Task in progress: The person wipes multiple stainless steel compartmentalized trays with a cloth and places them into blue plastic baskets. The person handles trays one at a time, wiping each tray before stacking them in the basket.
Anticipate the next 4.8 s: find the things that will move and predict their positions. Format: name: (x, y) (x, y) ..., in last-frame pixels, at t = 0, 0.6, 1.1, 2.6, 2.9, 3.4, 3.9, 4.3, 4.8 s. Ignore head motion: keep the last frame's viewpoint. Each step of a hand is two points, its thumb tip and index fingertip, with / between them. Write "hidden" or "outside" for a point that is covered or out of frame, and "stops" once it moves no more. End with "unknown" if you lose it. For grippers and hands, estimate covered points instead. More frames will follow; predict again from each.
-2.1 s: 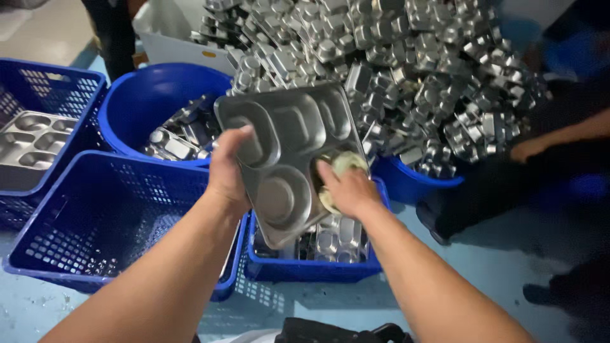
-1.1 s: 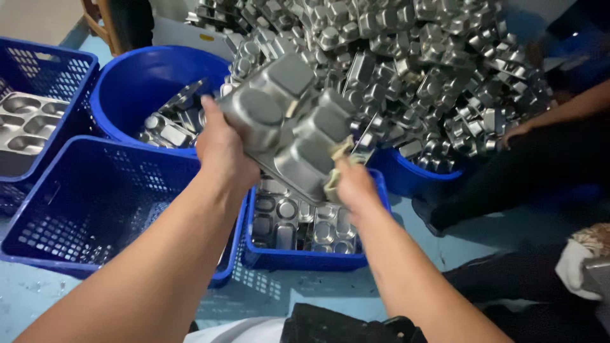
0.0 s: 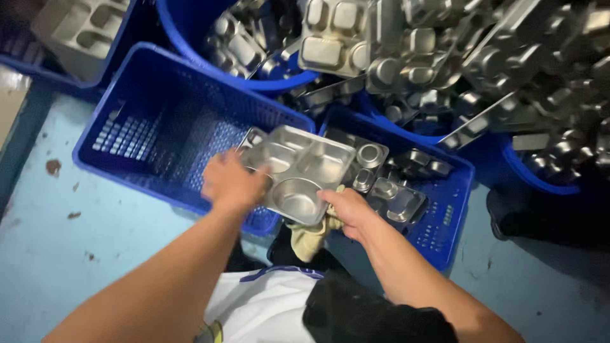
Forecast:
pale yellow cloth: (313, 233) (305, 225) (314, 222) outside outside outside (566, 33) (557, 39) (553, 33)
steel compartment tray: (303, 171) (272, 161) (284, 87) stops
steel compartment tray: hidden hidden hidden outside outside outside outside outside (489, 62)
left hand: (265, 178)/(241, 162) (220, 184)/(209, 169) (288, 203)/(275, 185) outside outside (599, 47)/(571, 51) outside (530, 7)/(529, 7) (556, 6)/outside
right hand: (319, 196)/(314, 196) (305, 201)/(310, 209) (326, 217)/(314, 215) outside outside outside (583, 18)/(562, 25) (573, 22)/(552, 29) (563, 10)/(546, 17)

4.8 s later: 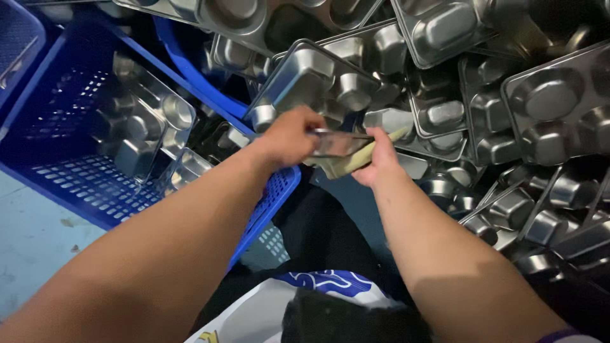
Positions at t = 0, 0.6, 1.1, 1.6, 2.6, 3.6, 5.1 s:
pale yellow cloth: (351, 159) (351, 170) (388, 179) (354, 265) outside outside outside
steel compartment tray: (335, 143) (335, 155) (292, 182) (256, 169) (153, 167) outside outside
steel compartment tray: (310, 88) (298, 171) (160, 290) hidden hidden hidden hidden
left hand: (316, 136)/(320, 119) (324, 149)/(326, 145) (292, 254)/(295, 199) outside/(85, 306) (181, 283)/(177, 257) outside unknown
right hand: (369, 126)/(348, 129) (358, 141)/(339, 139) (353, 193)/(331, 183) (282, 275)/(259, 234) outside/(70, 310) outside outside

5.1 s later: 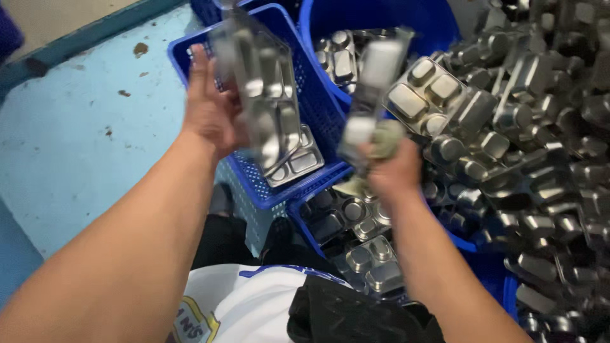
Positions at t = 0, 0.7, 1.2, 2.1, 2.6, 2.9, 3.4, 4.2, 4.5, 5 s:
pale yellow cloth: (376, 152) (360, 174) (302, 162) (293, 208) (387, 173) (340, 142) (338, 138) (311, 179) (269, 179) (335, 137)
steel compartment tray: (375, 95) (391, 130) (319, 127) (315, 179) (378, 52) (379, 41) (387, 56) (320, 81) (279, 101) (331, 23)
steel compartment tray: (259, 91) (265, 70) (333, 75) (283, 152) stops
left hand: (221, 65)/(249, 59) (221, 49)/(233, 51) (268, 70)/(280, 74) (282, 126)/(273, 134) (313, 49)/(329, 46) (321, 47)/(332, 46) (333, 77)/(339, 89) (277, 51)/(283, 62) (255, 109)/(265, 110) (292, 52)/outside
right hand: (357, 145)/(364, 139) (376, 151)/(384, 150) (320, 141)/(323, 140) (300, 195)/(305, 198) (400, 158)/(412, 176) (368, 119)/(375, 120) (360, 114)/(377, 110) (338, 157)/(330, 156) (298, 155)/(285, 154) (351, 133)/(363, 135)

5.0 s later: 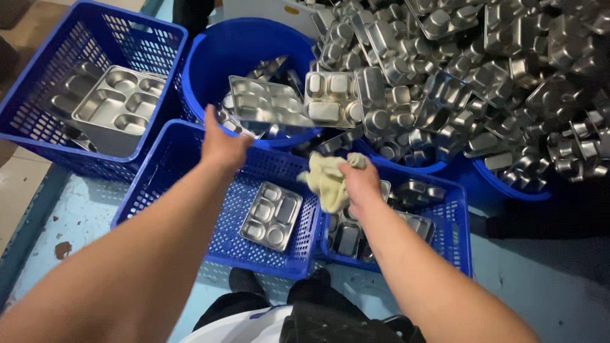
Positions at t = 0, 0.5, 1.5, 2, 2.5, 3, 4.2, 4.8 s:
pale yellow cloth: (330, 179) (386, 265) (519, 247) (526, 161) (486, 135) (466, 142) (455, 116) (455, 107)
steel compartment tray: (270, 105) (298, 111) hidden hidden hidden hidden hidden hidden
steel compartment tray: (370, 89) (370, 89) (370, 89) (370, 89) (385, 109) (387, 120) (408, 134) (414, 125)
left hand: (252, 145)/(211, 113) (384, 240)/(366, 225) (503, 224)/(484, 221) (477, 146)/(465, 152) (422, 83)/(395, 80) (402, 93)/(396, 88) (421, 122)/(419, 126) (435, 122)/(434, 122)
right hand: (341, 167)/(347, 161) (401, 248)/(396, 230) (553, 235)/(532, 230) (539, 147)/(519, 148) (491, 120)/(477, 125) (468, 127)/(457, 133) (465, 104)/(452, 107) (462, 100)/(449, 103)

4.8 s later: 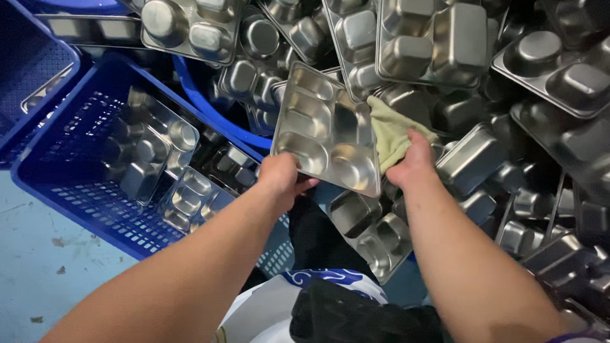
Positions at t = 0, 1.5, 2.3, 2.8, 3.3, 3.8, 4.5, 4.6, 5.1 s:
pale yellow cloth: (393, 135) (327, 183) (328, 187) (332, 183) (334, 189) (309, 220) (204, 295) (161, 320) outside
steel compartment tray: (326, 129) (255, 203) (229, 279) (225, 290) (226, 312) outside hidden hidden hidden
left hand: (297, 162)/(306, 156) (209, 207)/(230, 200) (190, 209)/(209, 201) (190, 209)/(213, 203) (197, 211)/(217, 201) (161, 257)/(184, 242) outside outside outside
right hand: (408, 129)/(390, 122) (320, 186)/(311, 182) (323, 191)/(309, 177) (327, 189)/(312, 177) (333, 193)/(317, 178) (305, 226)/(292, 205) (23, 324)/(128, 235) outside/(104, 252) outside

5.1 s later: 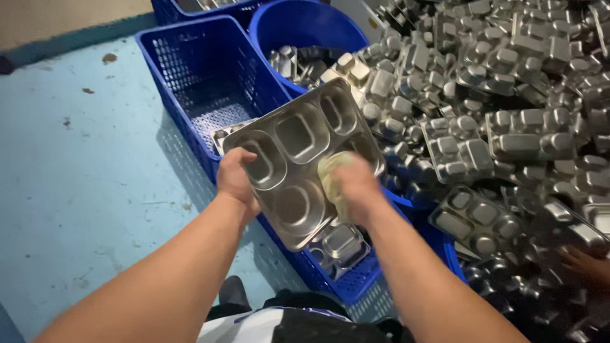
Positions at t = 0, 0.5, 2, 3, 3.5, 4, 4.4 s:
pale yellow cloth: (335, 176) (269, 196) (341, 66) (248, 66) (227, 109) (306, 107) (263, 133)
steel compartment tray: (303, 160) (285, 108) (271, 61) (284, 36) (278, 68) (275, 69) (250, 56)
left hand: (252, 150)/(263, 143) (244, 96)/(247, 94) (259, 18)/(269, 33) outside/(286, 4) (262, 4)/(276, 32) (242, 5)/(264, 32) (206, 17)/(229, 34)
right hand: (331, 161)/(333, 157) (260, 176)/(261, 163) (321, 57)/(342, 67) (200, 81)/(237, 64) (225, 92)/(230, 94) (283, 88)/(294, 118) (267, 113)/(261, 123)

